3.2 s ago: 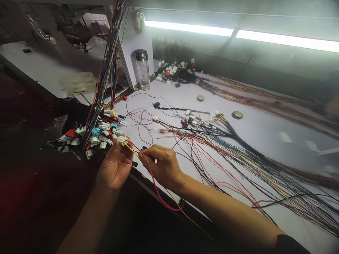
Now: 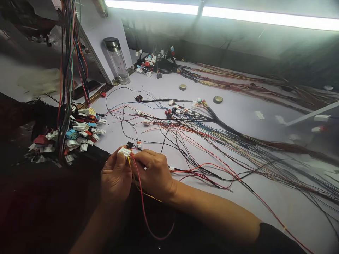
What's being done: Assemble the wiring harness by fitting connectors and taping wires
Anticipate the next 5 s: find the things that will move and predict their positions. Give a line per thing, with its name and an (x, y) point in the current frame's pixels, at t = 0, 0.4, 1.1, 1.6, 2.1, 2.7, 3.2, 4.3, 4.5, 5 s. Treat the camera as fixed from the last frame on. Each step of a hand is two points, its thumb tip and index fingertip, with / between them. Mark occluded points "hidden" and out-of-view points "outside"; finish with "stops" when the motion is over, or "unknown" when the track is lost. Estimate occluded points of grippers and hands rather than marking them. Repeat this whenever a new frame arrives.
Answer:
white connector with red and yellow wires: (126, 152) (129, 150) (125, 150) (125, 150) (131, 154) (133, 155) (129, 153) (130, 161) (125, 157) (128, 153)
thin black wire with terminal: (133, 155) (137, 153) (137, 159) (138, 158) (139, 158) (142, 158) (140, 160) (143, 162) (143, 162) (137, 162)
left hand: (123, 153)/(124, 148) (127, 152)/(126, 147) (123, 153)/(124, 149) (122, 152)/(125, 148) (128, 155)/(128, 150) (131, 156)/(131, 151) (124, 154)/(125, 149) (126, 163)/(126, 155) (120, 154)/(123, 153) (122, 153)/(128, 149)
right hand: (133, 158)/(131, 166) (136, 156)/(133, 158) (142, 161)/(140, 168) (140, 161)/(137, 165) (139, 161)/(137, 165) (140, 160)/(139, 163) (146, 161)/(145, 167) (146, 162)/(146, 166) (147, 162)/(147, 168) (139, 164)/(138, 170)

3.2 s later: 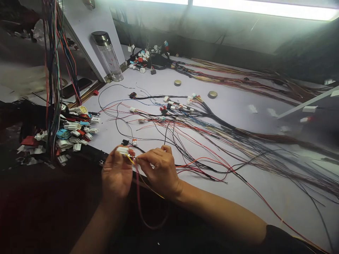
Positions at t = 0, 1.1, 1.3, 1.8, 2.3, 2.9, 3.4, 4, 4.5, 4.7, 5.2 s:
white connector with red and yellow wires: (123, 150) (123, 159) (118, 154) (122, 151) (124, 152) (121, 152) (122, 152) (127, 154) (127, 152) (123, 153) (123, 158)
left hand: (117, 151)/(119, 147) (119, 160)/(120, 153) (113, 151)/(116, 150) (116, 150)/(122, 146) (118, 153)/(123, 148) (116, 151)/(119, 148) (118, 150)/(121, 149) (123, 152)/(126, 148) (121, 151)/(126, 147) (118, 149)/(122, 147) (118, 157)/(123, 151)
right hand: (140, 158)/(140, 163) (140, 159)/(141, 162) (141, 159)/(141, 164) (133, 161)/(132, 167) (132, 161)/(134, 168) (130, 165)/(134, 167) (132, 161)/(137, 165) (132, 158)/(137, 169) (133, 156)/(136, 165) (137, 154)/(135, 155) (139, 156)/(139, 151)

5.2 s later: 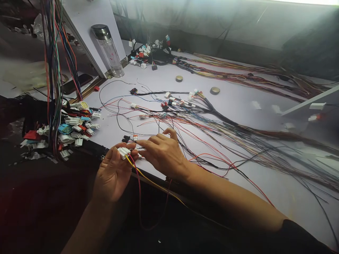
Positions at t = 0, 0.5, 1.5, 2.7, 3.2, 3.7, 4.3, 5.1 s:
white connector with red and yellow wires: (124, 152) (120, 149) (129, 146) (137, 150) (138, 152) (137, 152) (138, 153) (131, 153)
thin black wire with terminal: (138, 149) (138, 147) (142, 152) (145, 154) (147, 155) (145, 155) (146, 156) (146, 158)
left hand: (118, 151)/(123, 146) (114, 149)/(117, 144) (124, 145)/(123, 140) (134, 150)/(133, 136) (137, 153)/(141, 150) (137, 154)/(139, 149) (137, 156)/(139, 150) (130, 156)/(132, 150)
right hand: (139, 151)/(139, 145) (143, 150)/(143, 154) (143, 155)/(140, 160) (143, 157)/(141, 161) (145, 158)/(143, 163) (146, 157)/(143, 160) (145, 159)/(144, 163) (152, 161)/(150, 165)

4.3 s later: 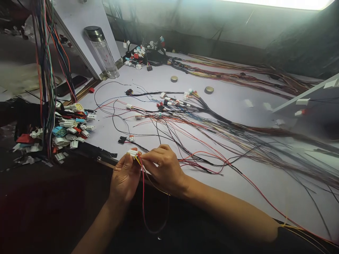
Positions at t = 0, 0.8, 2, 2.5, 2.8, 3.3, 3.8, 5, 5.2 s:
white connector with red and yellow wires: (133, 153) (126, 154) (126, 153) (127, 153) (125, 153) (127, 153) (127, 153) stops
left hand: (132, 156)/(134, 151) (125, 156)/(128, 151) (123, 154)/(129, 151) (124, 155)/(129, 152) (121, 153)/(128, 150) (122, 152)/(127, 152) (122, 153)/(126, 151) (123, 154)/(128, 151) (125, 155)/(129, 152)
right hand: (140, 159)/(139, 163) (147, 160)/(146, 165) (145, 155)/(146, 166) (146, 153)/(150, 166) (146, 154)/(146, 165) (145, 158)/(147, 166) (142, 164)/(141, 166) (143, 162)/(143, 165) (142, 161)/(144, 166)

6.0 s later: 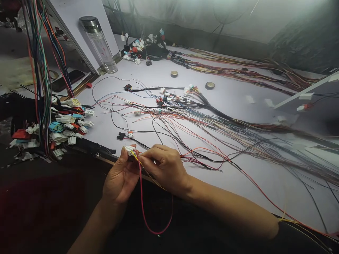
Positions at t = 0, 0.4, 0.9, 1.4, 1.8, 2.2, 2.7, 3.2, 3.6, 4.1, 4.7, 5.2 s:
white connector with red and yellow wires: (130, 150) (129, 152) (131, 152) (133, 150) (133, 150) (135, 153) (142, 153) (142, 153) (139, 154) (140, 154) (140, 153) (143, 132)
thin black wire with terminal: (139, 155) (139, 155) (140, 154) (142, 153) (142, 152) (143, 155) (150, 152) (149, 152) (146, 153) (148, 154) (153, 149) (155, 133)
left hand: (126, 152)/(131, 148) (127, 153)/(129, 147) (129, 154)/(131, 148) (131, 153)/(134, 149) (131, 152)/(133, 148) (134, 154)/(137, 152) (141, 155)/(140, 148) (142, 157)/(141, 150) (139, 156)/(137, 149) (139, 156)/(137, 150) (141, 155)/(139, 149) (142, 134)/(144, 128)
right hand: (141, 156)/(142, 162) (139, 158)/(141, 168) (141, 157)/(138, 158) (141, 156)/(139, 158) (142, 154)/(140, 159) (143, 157)/(142, 162) (150, 154)/(149, 157) (150, 153)/(147, 157) (147, 156)/(145, 157) (148, 157)/(146, 158) (157, 150)/(155, 152) (160, 137)/(158, 137)

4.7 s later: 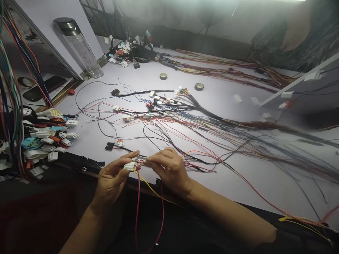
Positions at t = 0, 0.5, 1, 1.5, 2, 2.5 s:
white connector with red and yellow wires: (130, 167) (131, 144) (149, 117) (147, 113) (148, 111) (138, 106)
thin black wire with terminal: (144, 161) (145, 143) (158, 118) (155, 110) stops
left hand: (130, 168)/(129, 161) (130, 146)/(133, 139) (149, 117)/(150, 114) (143, 114)/(146, 112) (147, 109)/(150, 108) (139, 105)/(140, 104)
right hand: (148, 161)/(147, 163) (150, 147)/(149, 147) (162, 119)/(160, 122) (155, 111)/(154, 113) (156, 112)/(155, 116) (158, 111)/(158, 115)

